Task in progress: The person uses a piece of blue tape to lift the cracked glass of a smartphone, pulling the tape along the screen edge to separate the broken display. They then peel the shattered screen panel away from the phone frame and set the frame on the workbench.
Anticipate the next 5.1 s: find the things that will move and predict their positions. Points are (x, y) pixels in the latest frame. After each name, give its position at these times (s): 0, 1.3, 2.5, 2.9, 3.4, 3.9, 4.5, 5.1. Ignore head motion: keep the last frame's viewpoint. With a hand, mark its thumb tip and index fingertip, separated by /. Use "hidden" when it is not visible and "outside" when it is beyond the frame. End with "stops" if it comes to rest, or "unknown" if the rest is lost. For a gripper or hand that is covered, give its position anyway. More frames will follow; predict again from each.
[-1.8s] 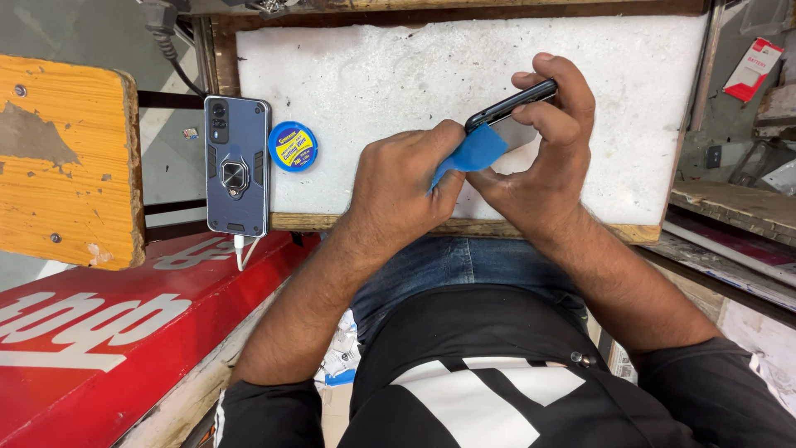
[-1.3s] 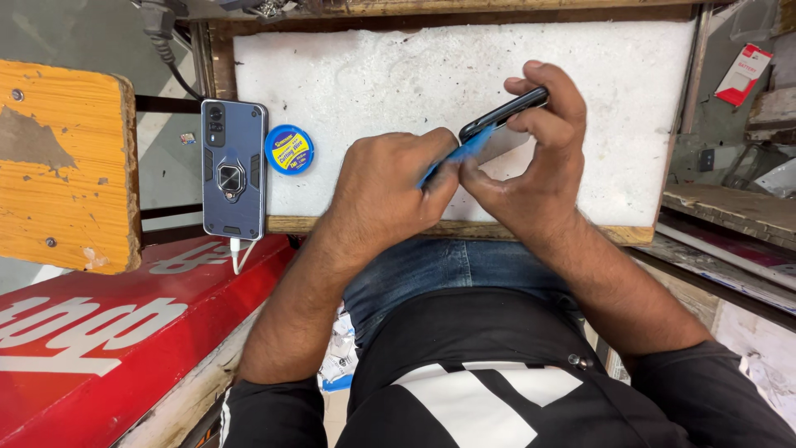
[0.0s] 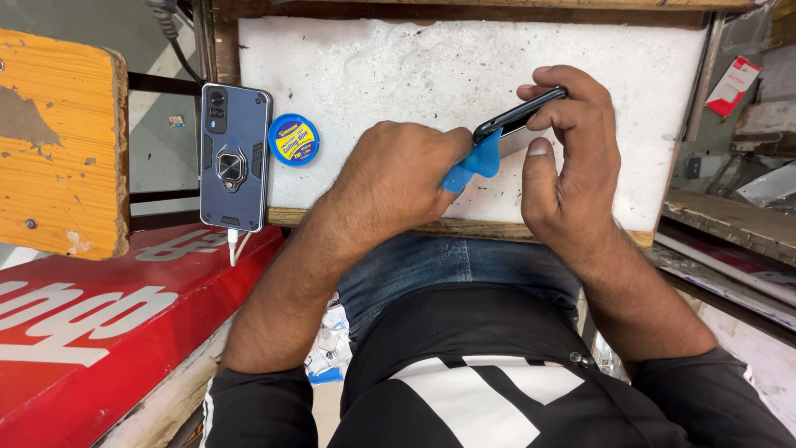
blue tape sheet: (474, 162) (459, 175) (461, 182) (475, 101) (441, 126) (462, 120) (478, 136) (447, 141)
black smartphone frame: (520, 113) (528, 111) (534, 123) (539, 43) (514, 68) (521, 61) (517, 65) (517, 69)
cracked display panel with silver back: (520, 119) (520, 129) (522, 138) (522, 75) (497, 92) (506, 80) (501, 93) (506, 85)
left hand: (467, 169)/(453, 162) (462, 177)/(457, 168) (466, 179)/(466, 162) (481, 114)/(477, 99) (452, 111)/(450, 89) (460, 127)/(456, 106) (461, 150)/(448, 141) (467, 127)/(466, 122)
right hand: (550, 141)/(539, 124) (564, 121)/(564, 103) (530, 148)/(552, 124) (559, 42)/(561, 53) (517, 71)/(533, 81) (521, 67)/(533, 84) (529, 68)/(540, 81) (528, 75)/(539, 90)

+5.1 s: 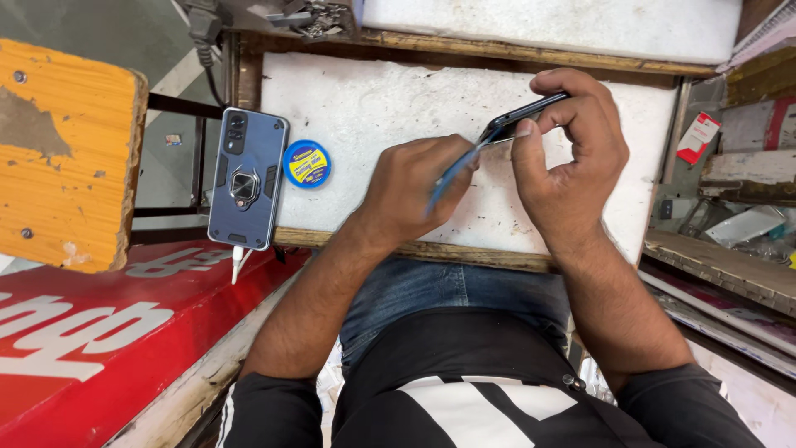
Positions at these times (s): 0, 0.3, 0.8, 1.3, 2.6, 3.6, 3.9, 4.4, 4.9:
blue tape sheet: (454, 174) (462, 169) (467, 160) (460, 165) (383, 70) stops
black smartphone frame: (520, 116) (515, 119) (514, 112) (511, 112) (517, 114) (549, 124) (547, 134) (546, 144) (522, 153)
cracked display panel with silver back: (510, 128) (506, 131) (507, 125) (503, 126) (512, 168) (487, 201) (467, 206) (471, 198) (497, 169)
small red sticker: hidden hidden hidden hidden hidden (513, 175) (498, 189) (498, 194) hidden
left hand: (474, 163)/(474, 158) (467, 169)/(460, 162) (475, 154)/(462, 142) (462, 162)/(459, 151) (493, 207)/(497, 184) (442, 230)/(451, 217) (415, 220)/(429, 202) (482, 243)/(447, 168) (502, 148)/(513, 106)
right hand: (530, 121)/(540, 135) (523, 121)/(535, 136) (521, 121)/(533, 136) (519, 118)/(532, 131) (516, 194)/(524, 119) (592, 162)/(591, 135) (584, 188)/(598, 135) (580, 207)/(599, 143) (551, 187)/(542, 150)

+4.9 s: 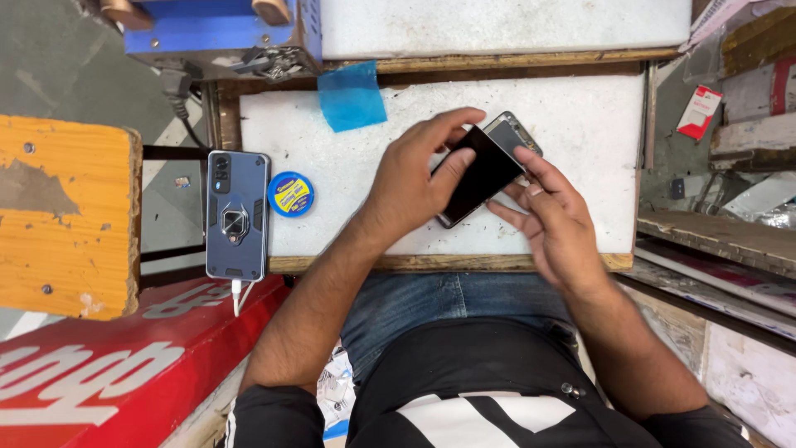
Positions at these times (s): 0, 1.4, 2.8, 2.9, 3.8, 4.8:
black smartphone frame: (500, 156) (479, 216) (465, 224) stops
cracked display panel with silver back: (475, 175) (422, 199) (427, 125) stops
left hand: (473, 156)/(478, 113) (431, 210)/(439, 143) (408, 139)/(387, 88) (407, 146)/(371, 96) (424, 188)/(416, 171) (419, 178)/(414, 165)
right hand: (532, 187)/(520, 150) (481, 231)/(475, 187) (460, 159)/(447, 170) (460, 158)/(446, 172) (458, 165)/(444, 170) (456, 170)/(445, 178)

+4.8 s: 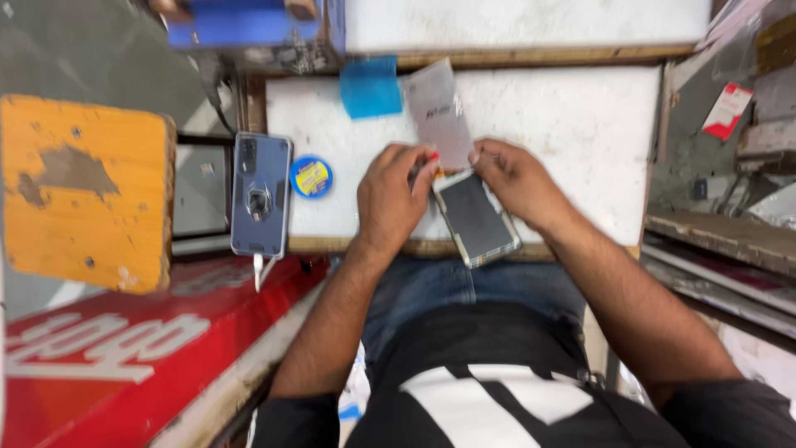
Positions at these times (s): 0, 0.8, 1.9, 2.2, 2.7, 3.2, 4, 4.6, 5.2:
black smartphone frame: (474, 214) (470, 220) (468, 213) (480, 179) (489, 176) (491, 174) (487, 170) (481, 158) (480, 164)
cracked display panel with silver back: (439, 117) (427, 121) (457, 121) (443, 200) (451, 207) (452, 198) (450, 189) (447, 176) (449, 177)
small red sticker: (433, 156) hidden hidden hidden hidden hidden (434, 238) stops
left hand: (434, 167)/(429, 155) (430, 172)/(428, 165) (414, 152)/(411, 126) (433, 193)/(435, 171) (408, 204)/(418, 194) (388, 165)/(383, 168) (381, 163)/(374, 190) (390, 164)/(380, 173) (402, 170)/(394, 170)
right hand: (469, 161)/(458, 169) (465, 165)/(461, 169) (480, 172)/(473, 169) (497, 175)/(498, 136) (516, 165)/(532, 136) (519, 159)/(538, 134) (520, 158)/(539, 135) (524, 156)/(535, 127) (557, 388)/(516, 369)

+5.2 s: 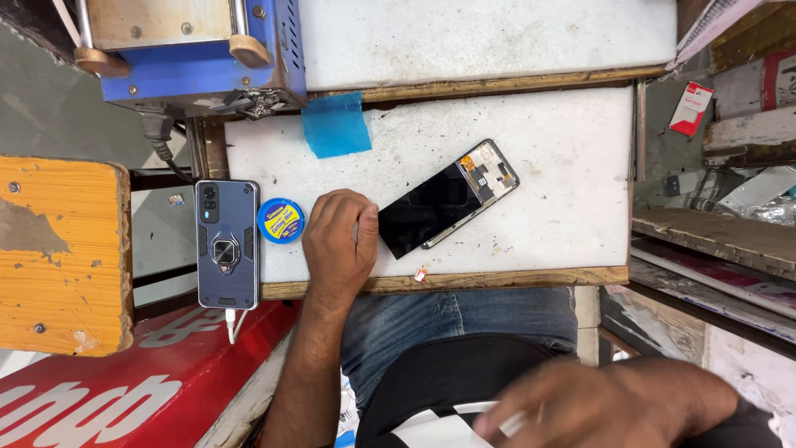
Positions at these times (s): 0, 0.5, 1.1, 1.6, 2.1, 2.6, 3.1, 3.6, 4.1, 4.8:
black smartphone frame: (460, 195) (459, 195) (442, 194) (438, 194) (438, 195) (437, 194) (436, 193) (438, 192) (437, 190) (444, 196)
cracked display panel with silver back: (429, 210) (437, 210) (420, 197) (417, 198) (422, 198) stops
left hand: (379, 207)/(371, 207) (436, 255)/(414, 194) (406, 236)/(403, 169) (403, 240)/(396, 171) (409, 238)/(402, 170) (411, 237)/(399, 172) (420, 235)/(408, 171) (421, 236)/(406, 168) (421, 236)/(404, 174) (420, 238)/(403, 178)
right hand: outside/(521, 439) outside (501, 204)/(497, 179) (495, 221)/(497, 191) (498, 215)/(496, 199) (501, 210)/(488, 198) (495, 206)/(491, 196) (491, 196)/(498, 188) (491, 189)/(498, 187) (494, 169)/(497, 158)

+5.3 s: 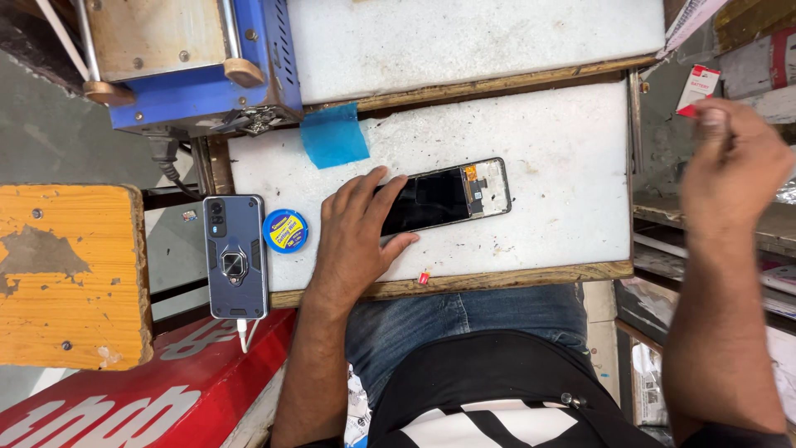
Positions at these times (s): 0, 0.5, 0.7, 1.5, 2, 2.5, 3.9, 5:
cracked display panel with silver back: (425, 200) (418, 203) (418, 203) (423, 170) (433, 175) (448, 171) (452, 182) (450, 180)
left hand: (419, 242)/(400, 180) (429, 283)/(422, 269) (370, 269)/(371, 255) (394, 161)/(399, 153) (407, 152)/(416, 162) (438, 158)/(437, 151) (442, 173)/(443, 159) (440, 171)/(441, 160)
right hand: (712, 115)/(701, 109) (499, 215)/(490, 162) (458, 233)/(433, 170) (442, 227)/(469, 156) (473, 177)/(465, 162) (477, 160)/(482, 166) (487, 183)/(490, 185) (485, 190)/(491, 192)

